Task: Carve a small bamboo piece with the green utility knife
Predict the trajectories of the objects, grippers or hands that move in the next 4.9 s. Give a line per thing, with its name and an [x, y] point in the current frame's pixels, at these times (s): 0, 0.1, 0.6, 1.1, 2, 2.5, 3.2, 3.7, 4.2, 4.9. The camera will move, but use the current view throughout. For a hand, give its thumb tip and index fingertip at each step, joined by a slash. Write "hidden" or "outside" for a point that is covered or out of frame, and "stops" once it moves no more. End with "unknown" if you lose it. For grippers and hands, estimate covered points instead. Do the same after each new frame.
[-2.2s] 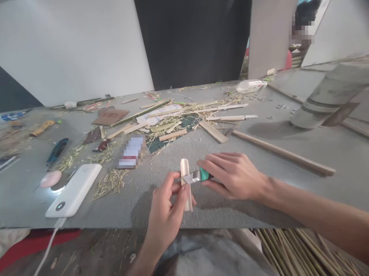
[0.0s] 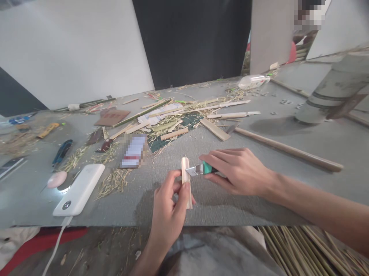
green utility knife: [208, 168] [208, 168] [213, 159] [205, 176] [206, 176] [205, 176] [204, 174] [205, 174] [207, 173] [207, 171]
left hand: [187, 182]/[189, 181] [188, 182]/[188, 180] [187, 180]/[188, 179] [185, 180]/[187, 176] [186, 184]/[185, 173] [184, 184]/[185, 174] [182, 183]/[184, 171] [183, 182]/[184, 170] [184, 184]/[186, 172] [184, 184]/[186, 173]
right hand: [204, 177]/[203, 163] [204, 176]/[203, 162] [210, 166]/[206, 155] [203, 182]/[200, 169] [203, 185]/[198, 172] [204, 186]/[199, 170] [200, 185]/[199, 170] [203, 185]/[199, 168] [205, 183]/[204, 167] [204, 180]/[205, 165]

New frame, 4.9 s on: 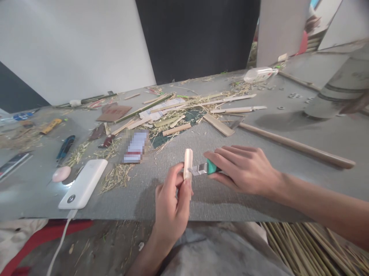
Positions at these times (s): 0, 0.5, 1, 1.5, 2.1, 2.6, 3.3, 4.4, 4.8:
green utility knife: [212, 167] [211, 166] [220, 150] [213, 157] [212, 161] [216, 159] [216, 163] [215, 164] [216, 166]
right hand: [208, 176]/[209, 160] [206, 174]/[209, 159] [217, 156]/[215, 147] [210, 163]/[210, 154] [208, 168]/[209, 157] [211, 166]/[212, 155] [218, 164]/[210, 167] [214, 172]/[206, 164] [213, 175]/[207, 166]

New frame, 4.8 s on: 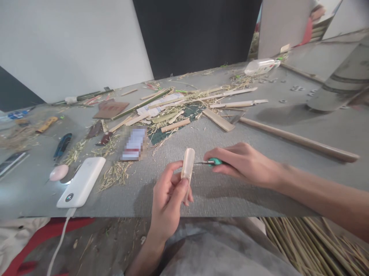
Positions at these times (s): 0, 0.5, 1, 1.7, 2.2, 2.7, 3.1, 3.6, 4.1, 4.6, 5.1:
left hand: [186, 177]/[188, 167] [190, 177]/[192, 169] [189, 177]/[196, 171] [193, 176]/[201, 178] [187, 174]/[196, 192] [188, 174]/[194, 196] [190, 174]/[197, 187] [190, 175]/[196, 189] [186, 172]/[192, 186] [186, 173]/[191, 192] [188, 174]/[186, 199]
right hand: [213, 171]/[206, 162] [210, 169]/[208, 162] [211, 170]/[210, 164] [210, 170]/[210, 163] [209, 172]/[209, 166] [209, 172]/[209, 167] [211, 164]/[211, 161] [210, 168]/[211, 163] [209, 168]/[209, 164] [210, 171]/[209, 165] [210, 171]/[209, 167]

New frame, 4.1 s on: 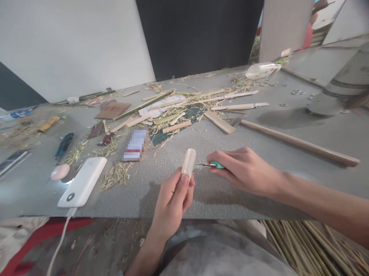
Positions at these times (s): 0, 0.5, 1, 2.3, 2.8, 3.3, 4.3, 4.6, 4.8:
green utility knife: [217, 165] [218, 167] [218, 167] [218, 167] [231, 161] [216, 168] [212, 167] [220, 166] [219, 164]
left hand: [187, 174]/[193, 188] [188, 175]/[193, 194] [190, 176]/[187, 200] [190, 174]/[187, 196] [182, 171]/[190, 185] [193, 175]/[202, 189] [190, 173]/[197, 191] [186, 172]/[193, 189] [190, 174]/[197, 192]
right hand: [210, 169]/[210, 166] [211, 172]/[210, 167] [211, 173]/[211, 168] [216, 166]/[216, 167] [233, 174]/[221, 165] [211, 178]/[214, 171] [204, 177]/[214, 170] [213, 175]/[217, 169] [213, 173]/[218, 168]

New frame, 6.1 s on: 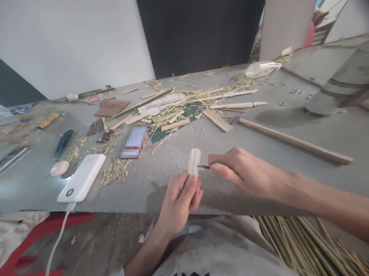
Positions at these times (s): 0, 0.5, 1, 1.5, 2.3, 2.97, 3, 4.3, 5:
small pale bamboo piece: [193, 172] [191, 169] [192, 168] [189, 170] [191, 171] [200, 170] [201, 170] [192, 154] [193, 154]
green utility knife: [216, 165] [219, 164] [218, 163] [213, 166] [220, 159] [231, 149] [232, 149] [220, 170] [218, 169]
left hand: [194, 175]/[194, 194] [191, 171]/[195, 189] [191, 170]/[196, 189] [190, 173]/[192, 192] [190, 172]/[196, 192] [200, 175]/[205, 183] [200, 175]/[205, 183] [197, 172]/[205, 178] [200, 174]/[203, 190]
right hand: [210, 168]/[230, 176] [211, 168]/[221, 174] [208, 169]/[220, 169] [203, 173]/[212, 169] [214, 164]/[217, 166] [217, 157]/[219, 156] [216, 157]/[219, 155] [214, 189]/[218, 171] [209, 182]/[221, 173]

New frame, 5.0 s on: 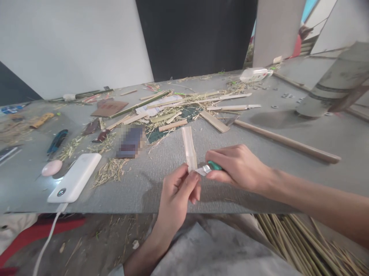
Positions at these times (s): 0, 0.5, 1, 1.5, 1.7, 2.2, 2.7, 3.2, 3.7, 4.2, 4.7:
left hand: [197, 171]/[199, 187] [195, 170]/[196, 189] [196, 171]/[194, 193] [195, 167]/[192, 191] [188, 164]/[191, 184] [190, 166]/[191, 186] [190, 166]/[191, 188] [196, 168]/[192, 191] [187, 165]/[192, 185] [190, 166]/[193, 187] [194, 167]/[192, 191]
right hand: [206, 178]/[217, 170] [202, 177]/[219, 171] [202, 179]/[219, 174] [206, 170]/[210, 173] [206, 175]/[216, 167] [205, 163]/[227, 172] [204, 165]/[226, 173] [204, 168]/[226, 174] [206, 177]/[220, 170] [202, 174]/[220, 169] [202, 176]/[220, 171]

